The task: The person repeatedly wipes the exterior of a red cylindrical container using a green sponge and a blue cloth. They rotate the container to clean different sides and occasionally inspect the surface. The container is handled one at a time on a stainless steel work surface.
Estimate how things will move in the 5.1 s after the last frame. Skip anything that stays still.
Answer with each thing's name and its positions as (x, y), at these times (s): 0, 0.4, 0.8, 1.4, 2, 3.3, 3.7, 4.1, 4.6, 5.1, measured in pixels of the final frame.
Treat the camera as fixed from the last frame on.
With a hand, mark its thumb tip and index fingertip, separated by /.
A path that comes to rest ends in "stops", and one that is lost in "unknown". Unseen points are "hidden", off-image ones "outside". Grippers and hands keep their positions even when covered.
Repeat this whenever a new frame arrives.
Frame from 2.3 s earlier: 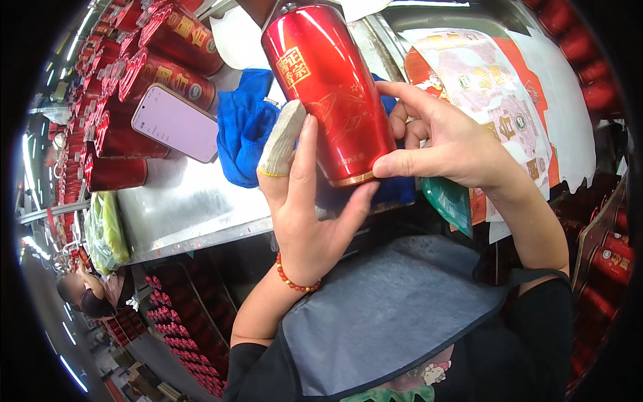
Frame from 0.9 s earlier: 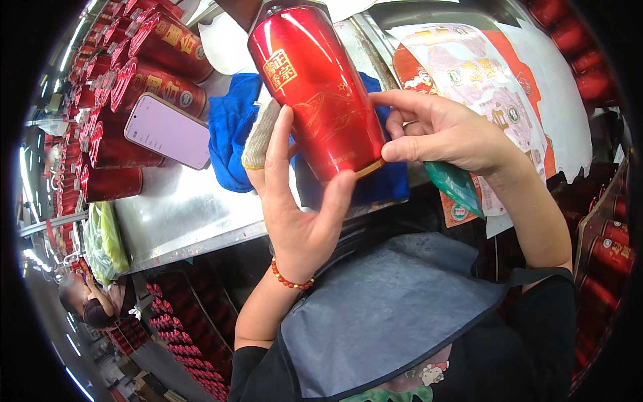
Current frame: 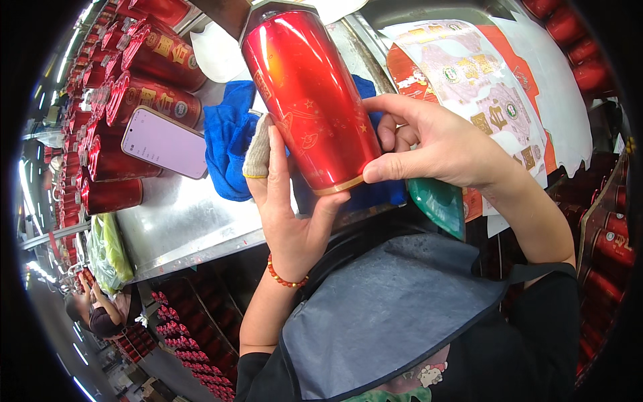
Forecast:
red bottle with gold decals: (311, 98) (311, 98) (311, 99) (311, 100) (312, 97) (304, 115) (301, 118) (296, 121) (321, 108) (320, 106)
green plastic scraper: (440, 205) (449, 195) (447, 205) (466, 179) (434, 196) (406, 299) (372, 319) (388, 307) (420, 221) (425, 220)
left hand: (352, 190)/(271, 128) (352, 192)/(273, 128) (348, 195)/(275, 132) (334, 191)/(278, 134) (340, 221)/(360, 206) (348, 187)/(316, 148) (349, 187)/(316, 150) (358, 192)/(299, 137) (353, 182)/(275, 112) (352, 177)/(276, 111)
right hand: (369, 179)/(354, 117) (374, 166)/(360, 113) (375, 178)/(359, 117) (416, 109)/(390, 119) (369, 151)/(360, 107) (456, 251)/(399, 246) (389, 346)/(366, 281) (415, 320)/(392, 255) (374, 173)/(398, 143) (379, 172)/(395, 140)

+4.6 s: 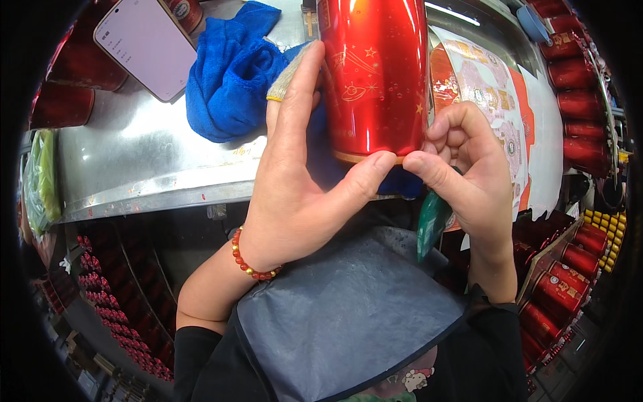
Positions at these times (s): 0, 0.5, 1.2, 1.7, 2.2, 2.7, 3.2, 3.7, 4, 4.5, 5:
red bottle with gold decals: (374, 66) (373, 64) (375, 64) (387, 62) (380, 63) (357, 52) (356, 56) (368, 52) (375, 57) (379, 60) (385, 53)
green plastic scraper: (433, 221) (436, 221) (439, 221) (452, 211) (459, 192) (446, 185) (454, 166) (450, 149) (459, 142) (467, 135) (481, 126)
left hand: (376, 159)/(318, 47) (376, 153)/(319, 46) (362, 152)/(316, 48) (380, 160)/(347, 57) (337, 197)/(358, 176) (328, 193)/(353, 179) (331, 153)/(302, 97) (359, 196)/(392, 187) (330, 196)/(352, 176) (345, 200)/(369, 183) (351, 204)/(367, 182)
right hand: (402, 157)/(430, 136) (404, 158)/(429, 132) (399, 155)/(430, 133) (419, 154)/(440, 142) (412, 125)/(400, 85) (388, 129)/(379, 89) (402, 95)/(394, 62) (373, 78)/(362, 47) (392, 76)/(372, 46) (401, 75)/(379, 49) (414, 68)/(398, 48)

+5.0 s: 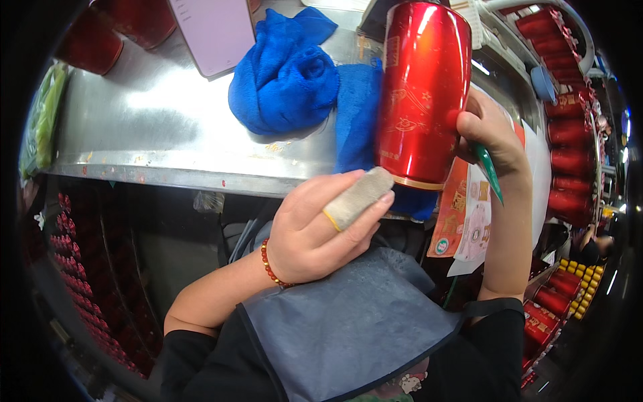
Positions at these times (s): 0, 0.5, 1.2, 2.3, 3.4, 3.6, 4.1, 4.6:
green plastic scraper: (487, 169) (494, 165) (493, 195) (494, 144) (491, 138) (488, 136) (494, 138) (485, 153)
left hand: (363, 218)/(386, 201) (385, 221)/(412, 211) (395, 174)/(422, 96) (399, 230)/(429, 211) (387, 222)/(426, 204) (380, 220)/(412, 204) (366, 187)/(387, 122) (389, 177)/(428, 134)
right hand: (447, 112)/(428, 88) (452, 105)/(438, 68) (458, 114)/(457, 76) (448, 76)/(438, 52) (443, 67)/(431, 43) (461, 79)/(427, 56) (469, 83)/(436, 57) (442, 69)/(432, 60)

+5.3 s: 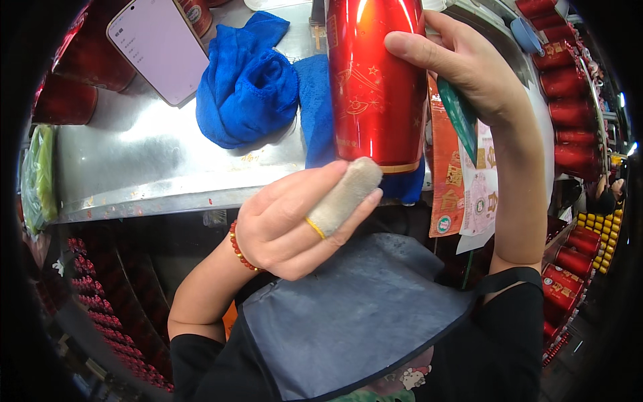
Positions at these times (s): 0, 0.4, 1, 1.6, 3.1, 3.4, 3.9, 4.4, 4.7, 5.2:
green plastic scraper: (459, 116) (458, 118) (461, 118) (451, 229) (453, 208) (449, 208) (450, 209) (453, 206) (455, 205) (458, 201)
left hand: (340, 203)/(369, 193) (336, 205)/(369, 199) (331, 208)/(352, 181) (364, 176)/(327, 68) (333, 199)/(371, 193) (335, 198)/(370, 193) (325, 205)/(364, 196) (315, 205)/(343, 185) (333, 210)/(363, 198) (361, 207)/(396, 194)
right hand: (383, 40)/(374, 22) (378, 46)/(362, 19) (396, 40)/(363, 22) (400, 172)/(410, 91) (400, 141)/(391, 97) (397, 144)/(392, 94) (397, 142)/(387, 100) (398, 143)/(389, 99) (398, 145)/(389, 95) (409, 132)/(388, 99)

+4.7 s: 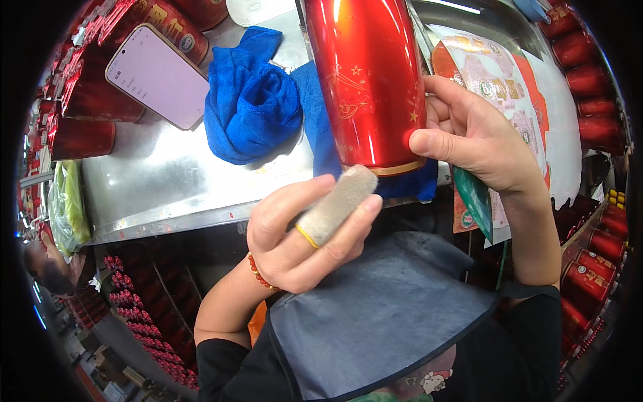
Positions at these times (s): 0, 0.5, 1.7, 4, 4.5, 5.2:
left hand: (348, 213)/(374, 200) (375, 209)/(406, 194) (376, 343)/(486, 190) (487, 248)/(515, 218) (365, 204)/(331, 153) (347, 185)/(328, 112)
right hand: (406, 141)/(396, 89) (415, 127)/(395, 94) unknown

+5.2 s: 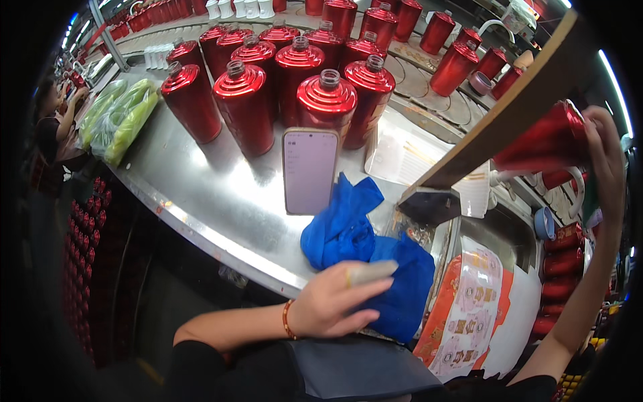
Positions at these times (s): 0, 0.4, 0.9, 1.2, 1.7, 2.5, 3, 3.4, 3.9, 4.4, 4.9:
plain red bottle: (543, 143) (417, 317) (406, 277) (412, 258) (423, 264) (419, 265) (428, 267) (426, 267) (422, 266) stops
green plastic scraper: (589, 191) (489, 314) (455, 310) (450, 296) (497, 277) (526, 286) (494, 360) (462, 300) (456, 295) (484, 318) (511, 251)
pink decal with gold characters: (482, 261) (482, 261) (482, 261) (482, 261) (476, 260) (523, 245) (467, 345) (439, 278) (433, 277) (451, 292) (494, 222)
left hand: (380, 316)/(397, 280) (423, 285)/(441, 272) (434, 247)/(423, 226) (441, 230)/(420, 198) (386, 345)/(417, 237) (396, 315)/(410, 233) (403, 316)/(424, 241) (422, 300)/(410, 219) (421, 295)/(408, 223) (402, 279)/(399, 210) (354, 261)/(352, 209)
right hand: (592, 132)/(585, 121) (477, 255)/(466, 233) (439, 259)/(428, 231) (447, 240)/(437, 215) (472, 261)/(472, 233) (529, 238)/(527, 231) (477, 329)/(485, 321) (456, 247)/(452, 242) (451, 248)/(453, 238) (479, 272)/(479, 266) (510, 226)/(508, 227)

